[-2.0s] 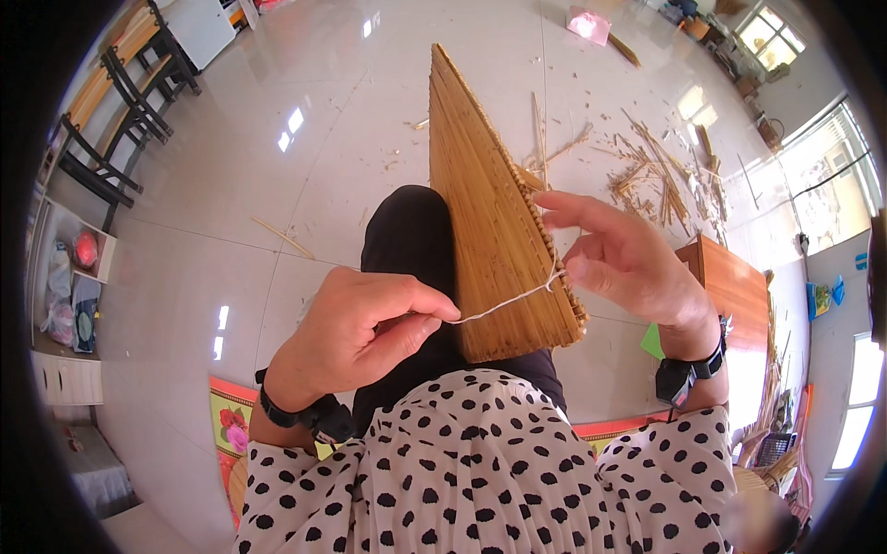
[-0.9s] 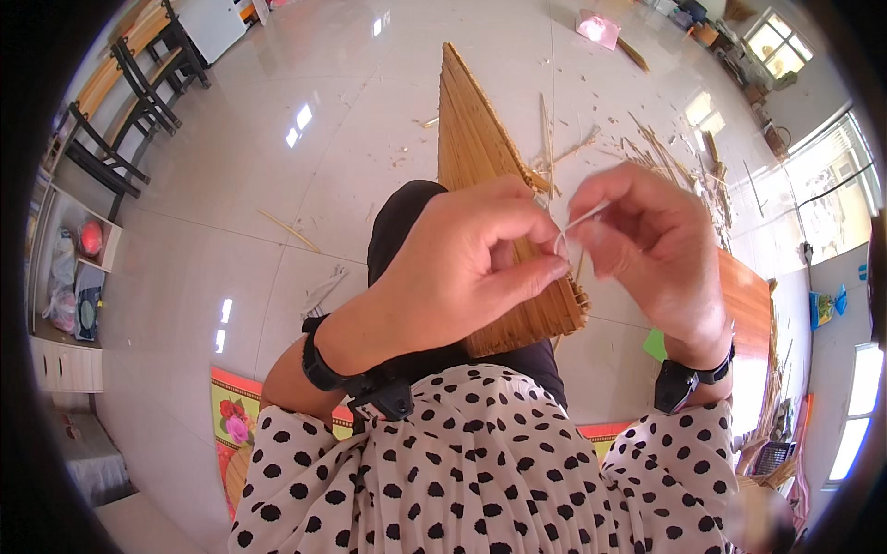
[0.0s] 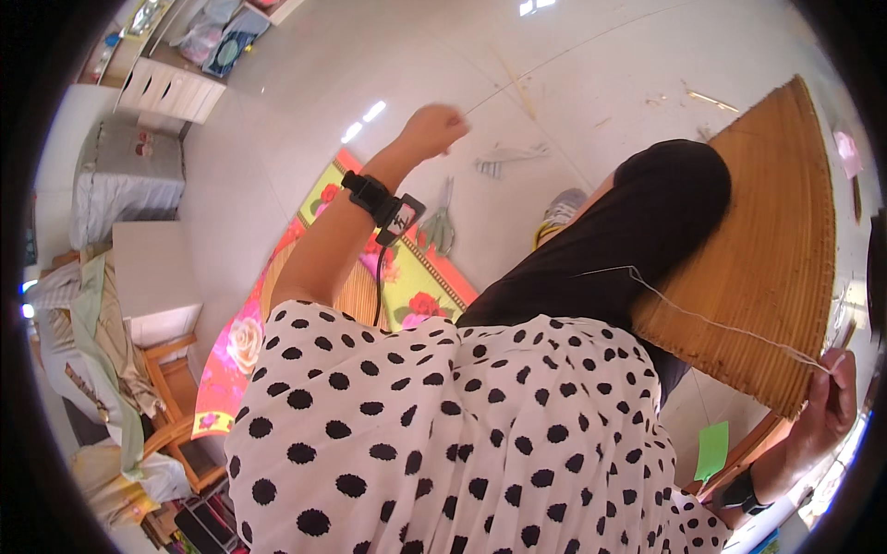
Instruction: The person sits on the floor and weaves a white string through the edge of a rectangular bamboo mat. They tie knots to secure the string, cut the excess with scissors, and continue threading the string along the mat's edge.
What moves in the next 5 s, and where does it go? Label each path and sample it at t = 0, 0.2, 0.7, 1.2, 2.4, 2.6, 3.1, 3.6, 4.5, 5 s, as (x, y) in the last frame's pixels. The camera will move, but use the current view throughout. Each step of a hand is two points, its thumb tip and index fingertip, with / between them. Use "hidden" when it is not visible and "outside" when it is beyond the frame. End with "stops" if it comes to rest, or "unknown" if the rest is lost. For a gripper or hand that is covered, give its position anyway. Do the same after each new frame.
rectangular bamboo mat: (762, 249) (764, 247) (773, 253) (789, 259) stops
white string with needle: (721, 325) (721, 322) (718, 307) (727, 335) (733, 326) (735, 324) (731, 322) (730, 322) (729, 319) (720, 314)
green-handled scissors: (441, 222) (441, 222) (443, 214) (668, 137) (735, 383) (735, 382) (742, 384) (745, 381) (738, 382) (767, 326)
left hand: (468, 140)/(457, 141) (432, 215)/(417, 215) (443, 237)/(440, 235) (573, 220)/(593, 183) (604, 416)/(631, 414) (609, 419)/(638, 414) (637, 427)/(655, 414) (644, 417)/(659, 418) (642, 421)/(664, 420) (627, 373)/(683, 375)
right hand: (822, 370)/(825, 363) (829, 378)/(827, 366) (798, 361)/(802, 360) (807, 362)/(807, 354) (795, 383)/(807, 375) (789, 392)/(802, 384) (779, 398)/(790, 391) (779, 395)/(787, 391) (779, 395)/(786, 391) (796, 391)/(803, 391)

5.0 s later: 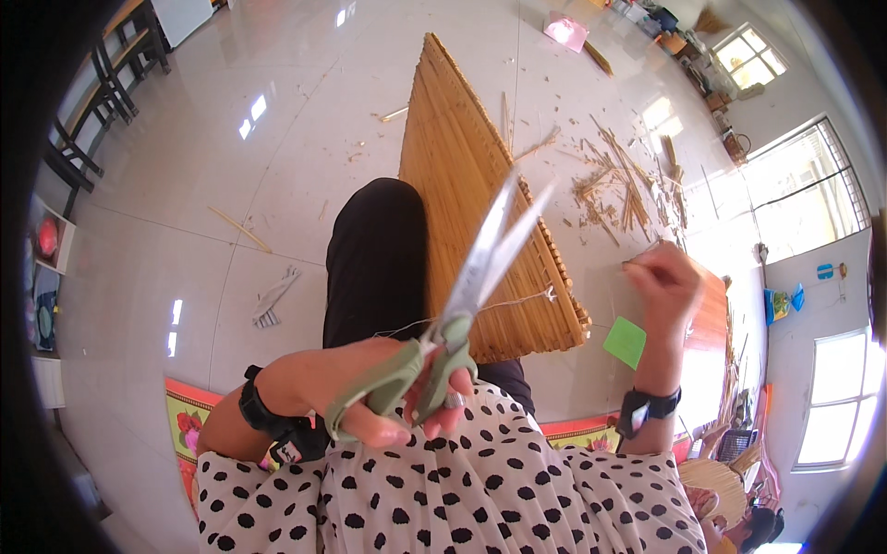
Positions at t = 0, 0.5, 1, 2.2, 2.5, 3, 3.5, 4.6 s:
rectangular bamboo mat: (468, 201) (468, 201) (473, 236) (474, 184) (485, 193) (493, 227) (486, 219) (470, 218)
white string with needle: (506, 302) (506, 302) (506, 302) (535, 292) (543, 289) (415, 243) (453, 268) (387, 270)
green-handled scissors: (446, 332) (314, 224) (259, 365) hidden hidden hidden hidden hidden
left hand: (398, 441)/(460, 396) (338, 283)/(337, 246) (270, 372)/(262, 371) (540, 284)/(546, 274) (528, 299)/(510, 294) (395, 240)/(388, 250) (442, 270)/(442, 268) (372, 269)/(374, 269)
right hand: (626, 269)/(633, 262) (598, 293)/(576, 256) (604, 312)/(603, 278) (561, 312)/(567, 283) (566, 307)/(571, 279) (575, 305)/(578, 277) (574, 307)/(589, 271) (502, 186)/(515, 191)

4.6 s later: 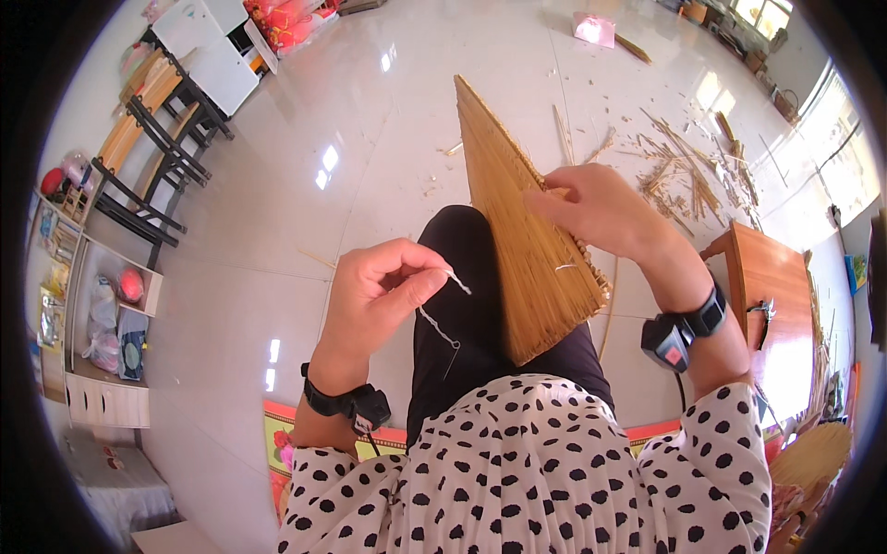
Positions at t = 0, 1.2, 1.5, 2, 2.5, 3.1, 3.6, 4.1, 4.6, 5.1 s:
rectangular bamboo mat: (524, 229) (506, 181) (493, 233) (484, 247) (484, 225) stops
white string with needle: (452, 277) (423, 352) (485, 296) (475, 338) (485, 363) (526, 314) (491, 300) (525, 312) stops
left hand: (437, 276)/(440, 276) (405, 341)/(406, 328) (483, 293)/(482, 293) (492, 294)/(491, 298) (518, 315)/(517, 318) (524, 292)/(524, 297) (490, 280)/(494, 269) (526, 298)/(521, 293) (530, 292)/(526, 296) (534, 292)/(545, 283)
right hand: (536, 195)/(557, 198) (619, 248)/(602, 228) (577, 287)/(563, 270) (586, 294)/(584, 281) (569, 308)/(558, 263) (537, 309)/(533, 300) (538, 300)/(537, 302) (537, 299)/(535, 297) (536, 298)/(532, 282) (539, 287)/(536, 286)

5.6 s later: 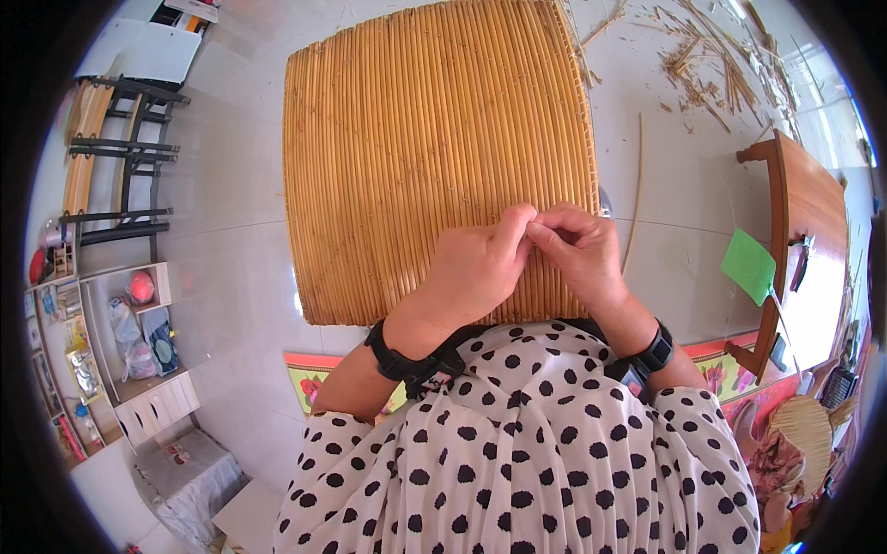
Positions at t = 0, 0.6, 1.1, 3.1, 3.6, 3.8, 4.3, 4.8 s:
white string with needle: (529, 224) (518, 230) (521, 231) (532, 224) (564, 272) (582, 293) (597, 290) (595, 286)
left hand: (523, 240)/(530, 211) (506, 225)/(504, 221) (508, 226)/(514, 219) (525, 231)/(526, 234) (552, 273)/(547, 274) (571, 291)/(561, 288) (587, 289)/(581, 285) (584, 282)/(579, 279)
right hand: (531, 227)/(527, 224) (523, 235)/(521, 234) (523, 238)/(523, 240) (535, 230)/(535, 221) (624, 232)/(618, 223) (623, 271)/(622, 259) (605, 291)/(606, 273) (605, 299)/(612, 275)

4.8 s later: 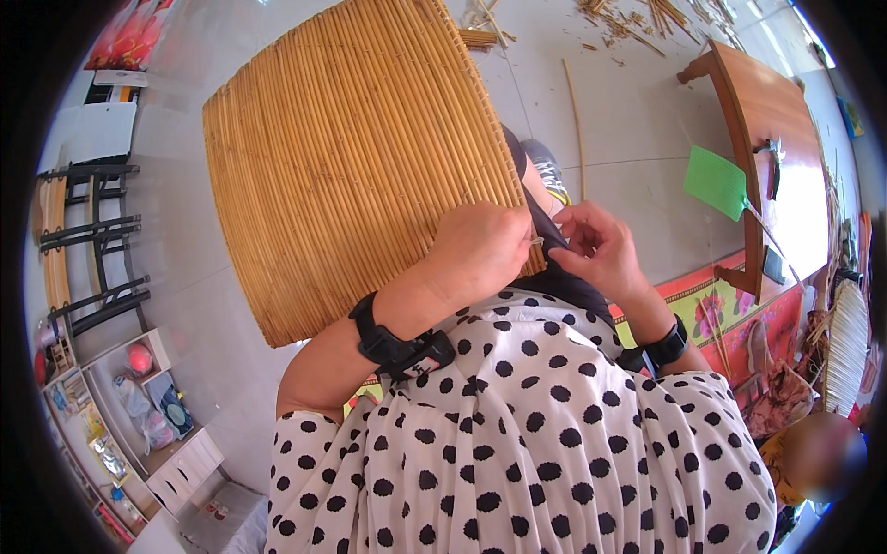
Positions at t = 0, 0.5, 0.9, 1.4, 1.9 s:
left hand: (523, 239)/(517, 238) (521, 243)/(515, 240) (504, 259)/(497, 250) (511, 262)/(505, 257) (517, 272)/(519, 265)

